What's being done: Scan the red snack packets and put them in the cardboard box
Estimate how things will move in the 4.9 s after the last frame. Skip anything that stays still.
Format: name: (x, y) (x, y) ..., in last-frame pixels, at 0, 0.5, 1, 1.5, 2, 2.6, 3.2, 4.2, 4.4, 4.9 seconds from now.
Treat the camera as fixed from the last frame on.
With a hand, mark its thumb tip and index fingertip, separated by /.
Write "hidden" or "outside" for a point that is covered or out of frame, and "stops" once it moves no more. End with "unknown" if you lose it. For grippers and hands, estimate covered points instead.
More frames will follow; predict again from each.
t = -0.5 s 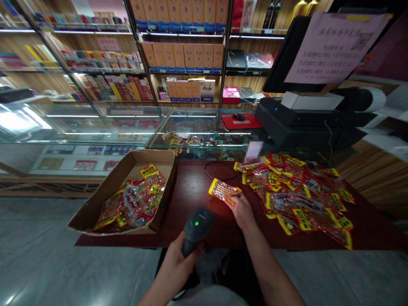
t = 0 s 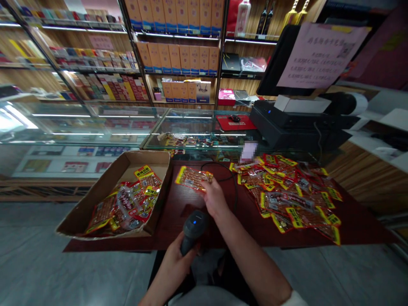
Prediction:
black handheld barcode scanner: (194, 228) (192, 225) (201, 224) (197, 225) (197, 228) (198, 229) (195, 227) (204, 205) (209, 211) (205, 217)
red snack packet with yellow ends: (194, 178) (141, 206) stops
clear packet with dark red snack: (295, 201) (295, 201) (291, 199) (251, 189) (228, 200) (233, 199) (234, 192) (160, 175) stops
left hand: (201, 245)/(198, 241) (198, 240)/(194, 240) (206, 242)/(203, 239) (203, 242)/(200, 244) (201, 247)/(198, 247) (205, 252)/(202, 250) (203, 242)/(200, 242) (203, 220)/(202, 209) (211, 225)/(209, 219) (211, 232)/(206, 226)
right hand: (198, 180)/(202, 174) (229, 189)/(227, 181) (290, 205)/(286, 191) (262, 187)/(262, 180) (241, 196)/(244, 202) (246, 191)/(250, 200) (243, 182)/(246, 191) (249, 198)/(248, 196) (279, 210)/(278, 202) (292, 220)/(293, 209)

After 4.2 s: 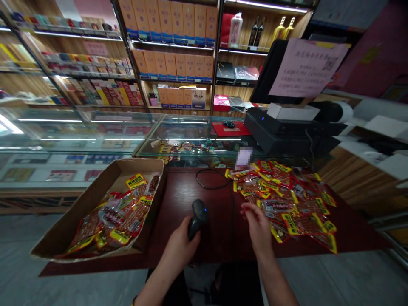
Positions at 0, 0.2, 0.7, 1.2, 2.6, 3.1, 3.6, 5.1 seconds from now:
black handheld barcode scanner: (199, 216) (205, 223) (200, 230) (183, 229) (188, 240) (189, 240) (182, 237) (187, 236)
red snack packet with yellow ends: hidden hidden (305, 225) hidden (221, 204) (221, 205) hidden (117, 224)
clear packet with dark red snack: (278, 206) (278, 206) (278, 206) (278, 206) (278, 206) (278, 206) (278, 206) (240, 207)
left hand: (198, 232)/(197, 220) (207, 239)/(204, 232) (206, 247)/(202, 239) (193, 246)/(188, 243) (194, 259)/(190, 251) (195, 259)/(192, 248) (191, 250)/(186, 243) (194, 253)/(189, 241)
right hand: (246, 208)/(244, 205) (276, 219)/(275, 210) (289, 229)/(290, 216) unknown

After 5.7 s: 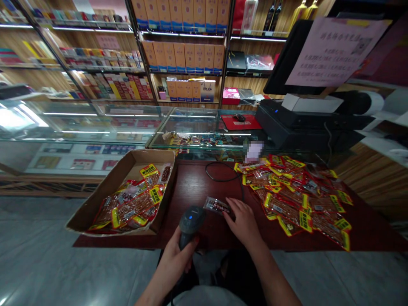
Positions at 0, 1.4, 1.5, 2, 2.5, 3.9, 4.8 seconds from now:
black handheld barcode scanner: (191, 223) (193, 229) (192, 229) (193, 225) (198, 227) (205, 235) (203, 236)
clear packet with dark red snack: (217, 206) (222, 203) (222, 202) (208, 181) (116, 217) stops
red snack packet with yellow ends: hidden (285, 209) (285, 209) (285, 209) (284, 208) (232, 208) (231, 206)
left hand: (200, 237)/(194, 228) (199, 246)/(196, 243) (198, 248)/(195, 244) (202, 240)/(197, 233) (205, 240)/(200, 232) (206, 256)/(207, 240) (205, 256)/(206, 241)
right hand: (227, 213)/(223, 201) (231, 208)/(226, 200) (230, 208)/(226, 200) (209, 189)/(208, 181) (270, 202)/(268, 193) (234, 204)/(228, 194) (233, 202)/(228, 192)

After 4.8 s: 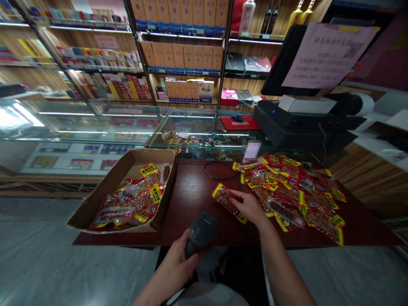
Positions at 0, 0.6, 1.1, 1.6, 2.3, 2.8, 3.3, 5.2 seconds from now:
black handheld barcode scanner: (202, 232) (197, 229) (213, 216) (228, 221) (212, 227) (208, 220) (202, 223) hidden
red snack packet with yellow ends: (229, 203) (132, 188) (112, 205) stops
red snack packet with yellow ends: (325, 227) (325, 227) (325, 227) (325, 227) (325, 227) (326, 227) (331, 219) (220, 195)
left hand: (204, 251)/(205, 237) (205, 244)/(199, 236) (223, 230)/(213, 221) (237, 238)/(229, 226) (221, 242)/(213, 231) (218, 236)/(209, 227) (212, 238)/(204, 229) unknown
right hand: (231, 200)/(226, 190) (176, 178)/(177, 162) (286, 215)/(286, 202) (283, 212)/(280, 203) (288, 213)/(307, 208) (317, 225)/(329, 221) (333, 229)/(335, 218) (234, 201)/(230, 188)

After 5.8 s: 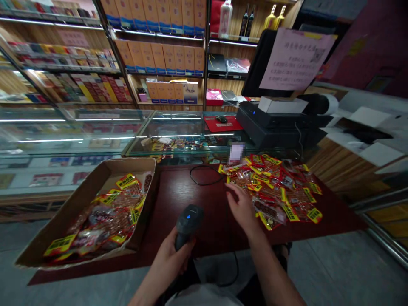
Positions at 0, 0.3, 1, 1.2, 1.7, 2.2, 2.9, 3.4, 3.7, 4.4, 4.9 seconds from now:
black handheld barcode scanner: (189, 223) (196, 217) (190, 224) (190, 224) (183, 219) (184, 224) (185, 225) (189, 220) (187, 221) stops
clear packet with dark red snack: (269, 210) (265, 210) (214, 197) (211, 200) (214, 202) (212, 201) (113, 217) stops
red snack packet with yellow ends: hidden hidden (277, 215) (277, 215) (277, 215) (277, 215) (277, 215) (274, 217) (273, 217) (223, 212) (215, 200)
left hand: (198, 238)/(193, 236) (205, 232)/(200, 229) (197, 240)/(193, 228) (196, 242)/(193, 227) (188, 239)/(185, 228) (187, 244)/(187, 234) (192, 239)/(186, 230) (196, 233)/(190, 225) (194, 235)/(188, 226) (191, 238)/(186, 228) (193, 239)/(189, 229)
right hand: (228, 193)/(223, 186) (266, 214)/(265, 205) (213, 205)/(215, 193) (215, 206)/(214, 197) (220, 208)/(216, 200) (220, 207)/(215, 199) (187, 195)/(188, 176) (261, 221)/(264, 212) (262, 213)/(258, 208) (230, 215)/(223, 197) (223, 205)/(217, 199)

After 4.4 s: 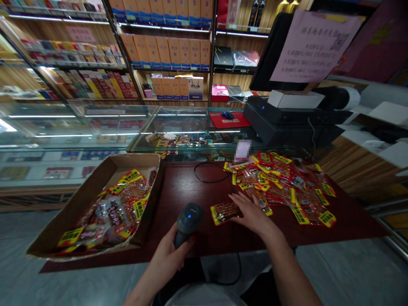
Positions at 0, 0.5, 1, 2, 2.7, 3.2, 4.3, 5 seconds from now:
black handheld barcode scanner: (189, 221) (191, 221) (189, 221) (195, 228) (192, 226) (196, 222) (204, 242) hidden
red snack packet with yellow ends: (228, 211) (220, 199) (218, 206) (224, 205) (132, 185) stops
red snack packet with yellow ends: (259, 200) (259, 200) (259, 200) (259, 200) (259, 200) (255, 198) (221, 197) (219, 196)
left hand: (195, 237)/(190, 226) (197, 239)/(193, 227) (195, 237)/(190, 226) (198, 246)/(197, 235) (199, 240)/(194, 233) (204, 236)/(198, 228) (200, 264)/(208, 244) unknown
right hand: (234, 215)/(228, 196) (228, 204)/(222, 198) (225, 210)/(225, 196) (230, 206)/(224, 195) (175, 189)/(174, 166) (253, 203)/(259, 193) (229, 209)/(222, 190) (227, 207)/(221, 189)

